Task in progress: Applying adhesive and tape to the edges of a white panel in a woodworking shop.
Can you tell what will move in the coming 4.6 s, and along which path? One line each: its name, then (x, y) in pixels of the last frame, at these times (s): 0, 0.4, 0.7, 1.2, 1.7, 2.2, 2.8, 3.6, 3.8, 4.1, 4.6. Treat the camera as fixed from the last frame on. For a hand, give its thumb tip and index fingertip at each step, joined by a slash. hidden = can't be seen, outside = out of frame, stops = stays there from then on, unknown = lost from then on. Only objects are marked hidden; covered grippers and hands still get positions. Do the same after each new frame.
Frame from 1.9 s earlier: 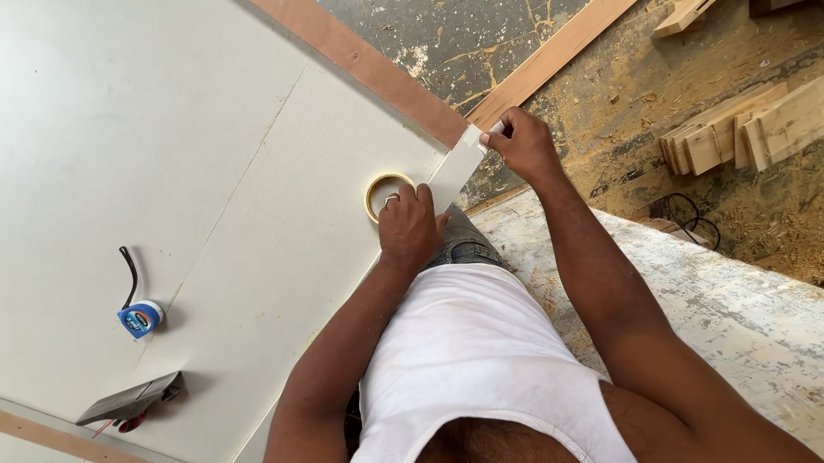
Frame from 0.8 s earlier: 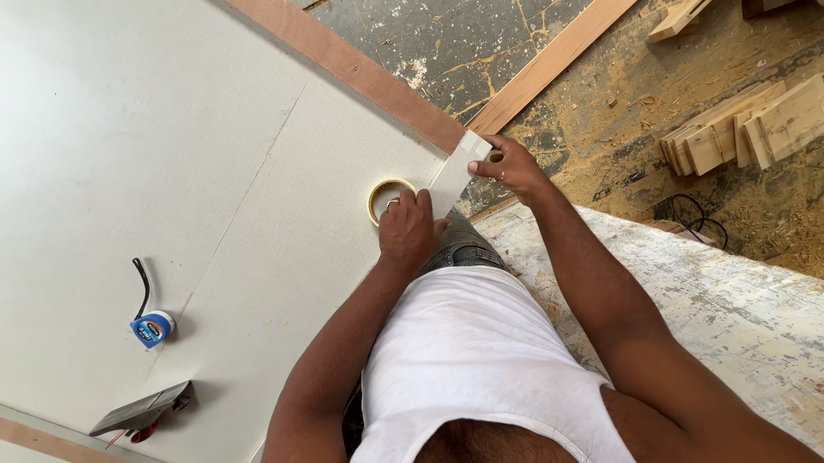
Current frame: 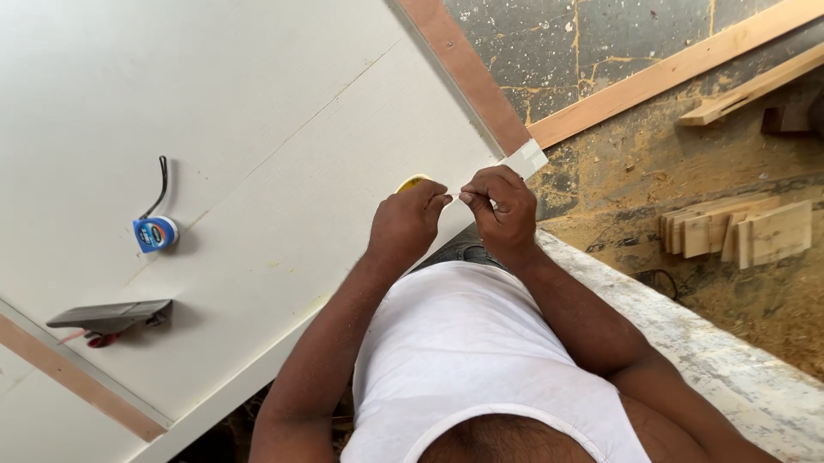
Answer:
roll of masking tape: (417, 194) (421, 217) (398, 196) (434, 189) (439, 184) (447, 182) (449, 183) (437, 173) (431, 188) (405, 206) (384, 232)
left hand: (449, 198)/(445, 195) (410, 184)/(425, 195) (448, 208)/(436, 200) (482, 218)/(461, 195) (489, 216)/(469, 190) (496, 207)/(478, 183) (496, 206)/(478, 181) (454, 186)/(442, 152) (448, 200)/(406, 160) (434, 200)/(428, 186) (432, 235)/(416, 228)
right hand: (461, 193)/(465, 192) (504, 164)/(506, 172) (506, 172)/(506, 160) (501, 175)/(501, 164) (515, 187)/(521, 136) (517, 185)/(514, 166) (515, 190)/(497, 165) (515, 192)/(491, 160) (462, 193)/(452, 163) (442, 189)/(443, 186) (471, 200)/(469, 186)

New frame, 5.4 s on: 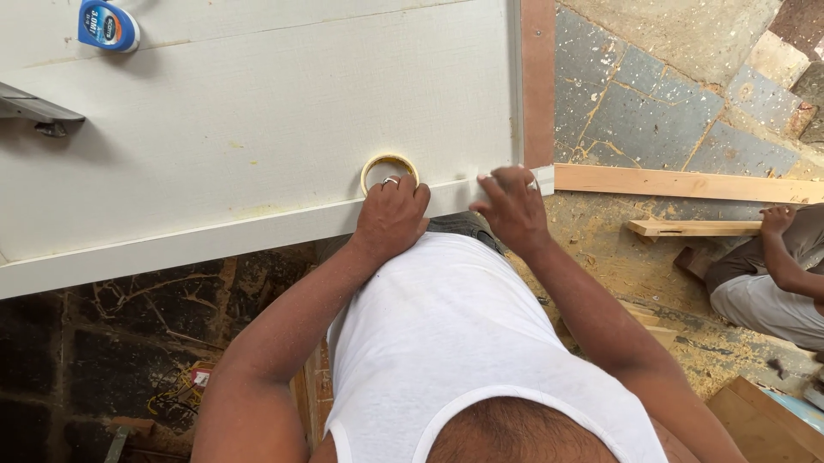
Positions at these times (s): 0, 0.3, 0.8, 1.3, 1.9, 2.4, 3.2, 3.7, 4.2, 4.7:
roll of masking tape: (389, 179) (390, 180) (391, 167) (375, 174) (330, 176) (341, 183) (341, 186) (340, 182) (350, 193) (306, 200)
left hand: (421, 219)/(410, 199) (424, 219)/(411, 199) (416, 201)/(415, 169) (398, 190)/(391, 162) (352, 206)/(358, 201) (378, 235)/(365, 205) (380, 230)/(367, 201) (380, 229)/(366, 203) (355, 204)/(340, 156) (321, 204)/(323, 193)
right hand: (469, 210)/(482, 172) (477, 215)/(472, 183) (468, 217)/(470, 172) (410, 182)/(414, 184) (436, 189)/(439, 183) (421, 196)/(433, 172) (432, 218)/(426, 188) (464, 205)/(467, 181) (395, 200)/(391, 180) (336, 202)/(339, 202)

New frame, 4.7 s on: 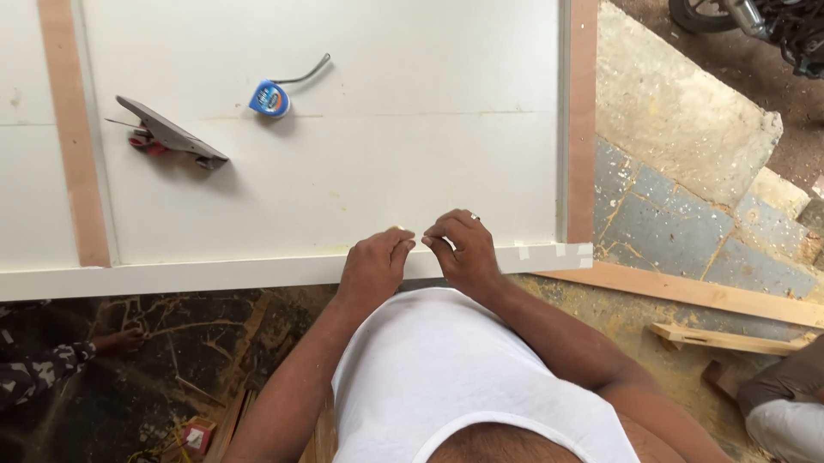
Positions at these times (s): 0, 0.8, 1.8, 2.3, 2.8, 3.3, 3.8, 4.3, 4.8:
roll of masking tape: (398, 237) (364, 241) (365, 242) (369, 247) (306, 257) (335, 243) (336, 243) (346, 257) (342, 287)
left hand: (410, 241)/(412, 233) (398, 285)/(390, 254) (398, 284)/(389, 252) (387, 266)/(362, 215) (335, 252)/(338, 252) (372, 279)/(360, 267) (375, 283)/(359, 266) (365, 268)/(346, 227) (340, 261)/(347, 269)
right hand: (426, 239)/(430, 238) (448, 254)/(457, 246) (453, 273)/(459, 251) (393, 253)/(394, 245) (430, 226)/(434, 223) (414, 258)/(427, 243) (427, 277)/(421, 254) (393, 251)/(391, 243) (372, 250)/(378, 255)

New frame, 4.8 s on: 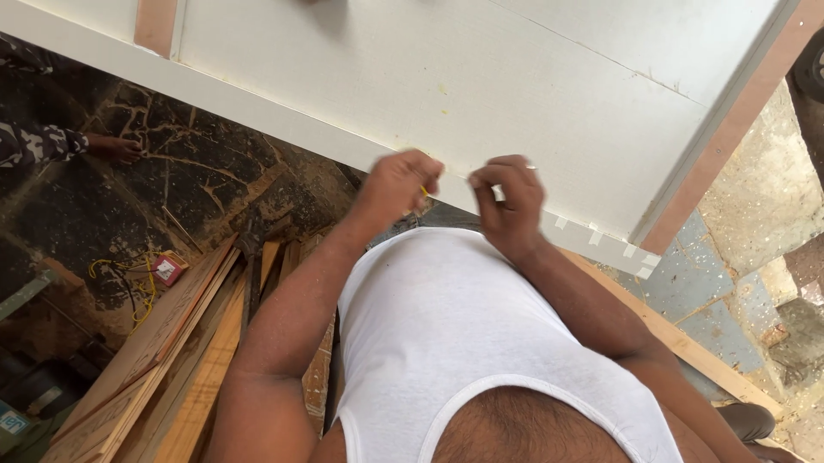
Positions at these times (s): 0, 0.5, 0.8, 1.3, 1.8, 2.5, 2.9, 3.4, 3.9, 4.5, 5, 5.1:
roll of masking tape: (421, 194) (394, 144) (392, 143) (382, 135) (371, 142) (351, 131) (354, 128) (354, 127) (335, 135) (326, 118) (320, 108) (320, 107)
left hand: (432, 166)/(431, 178) (419, 194)/(415, 172) (421, 197)/(414, 172) (403, 166)/(414, 145) (388, 170)/(393, 122) (377, 181)/(376, 152) (379, 180)/(373, 155) (375, 179)/(372, 154) (354, 162)/(348, 93) (309, 104)/(317, 115) (338, 158)/(336, 142) (340, 162)/(336, 143)
right hand: (479, 170)/(484, 178) (459, 187)/(475, 181) (456, 187)/(477, 159) (456, 205)/(463, 182) (401, 159)/(405, 160) (428, 174)/(443, 172) (424, 189)/(444, 164) (412, 203)/(436, 167) (356, 151)/(361, 135) (415, 129)/(424, 144) (391, 157)/(407, 151) (389, 159)/(408, 145)

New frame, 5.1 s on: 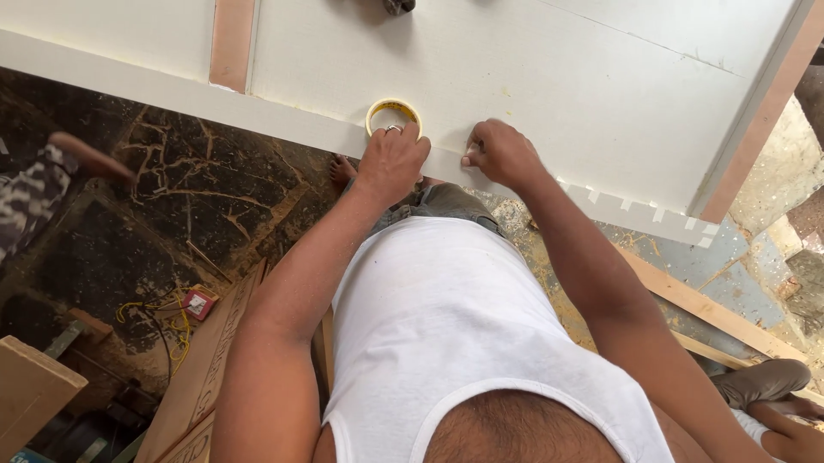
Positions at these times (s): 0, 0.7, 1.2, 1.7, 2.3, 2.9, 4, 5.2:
roll of masking tape: (393, 122) (392, 123) (397, 126) (375, 121) (354, 116) (355, 119) (325, 153) (325, 102)
left hand: (415, 172)/(411, 154) (417, 173)/(412, 155) (415, 149)/(401, 78) (345, 112)/(351, 122) (386, 168)/(376, 143) (385, 164)/(375, 144) (322, 112)/(327, 125) (354, 156)/(344, 138)
right hand: (461, 164)/(476, 148) (464, 185)/(477, 157) (419, 133)/(422, 120) (466, 103)/(474, 108) (430, 153)/(447, 142) (435, 186)/(437, 151) (406, 110)/(412, 117) (397, 177)/(405, 142)

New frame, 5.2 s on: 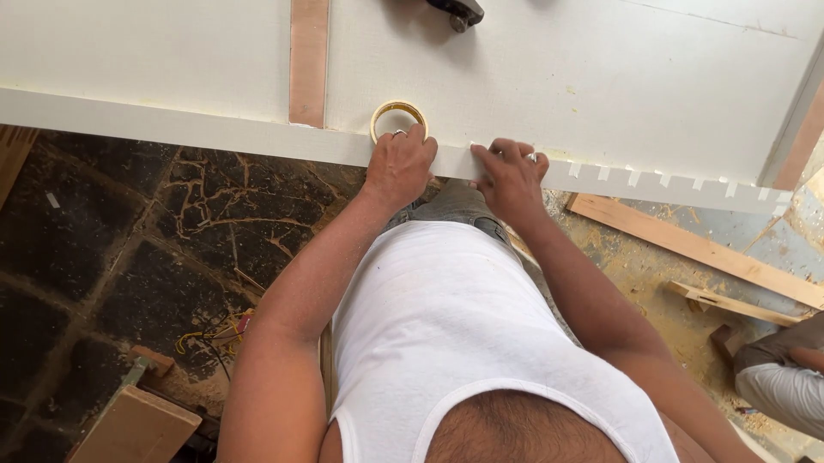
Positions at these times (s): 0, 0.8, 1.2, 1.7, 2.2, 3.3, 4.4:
roll of masking tape: (398, 126) (417, 138) (356, 170) (361, 114) (367, 111) (346, 171) (329, 112)
left hand: (429, 174)/(420, 158) (440, 156)/(418, 98) (365, 134)/(373, 139) (404, 175)/(387, 151) (398, 170)/(387, 156) (337, 132)/(348, 139) (360, 162)/(352, 149)
right hand: (470, 189)/(475, 153) (439, 140)/(442, 135) (506, 98)/(511, 101) (431, 149)/(445, 142) (435, 182)/(436, 151) (402, 129)/(408, 135) (404, 177)/(401, 146)

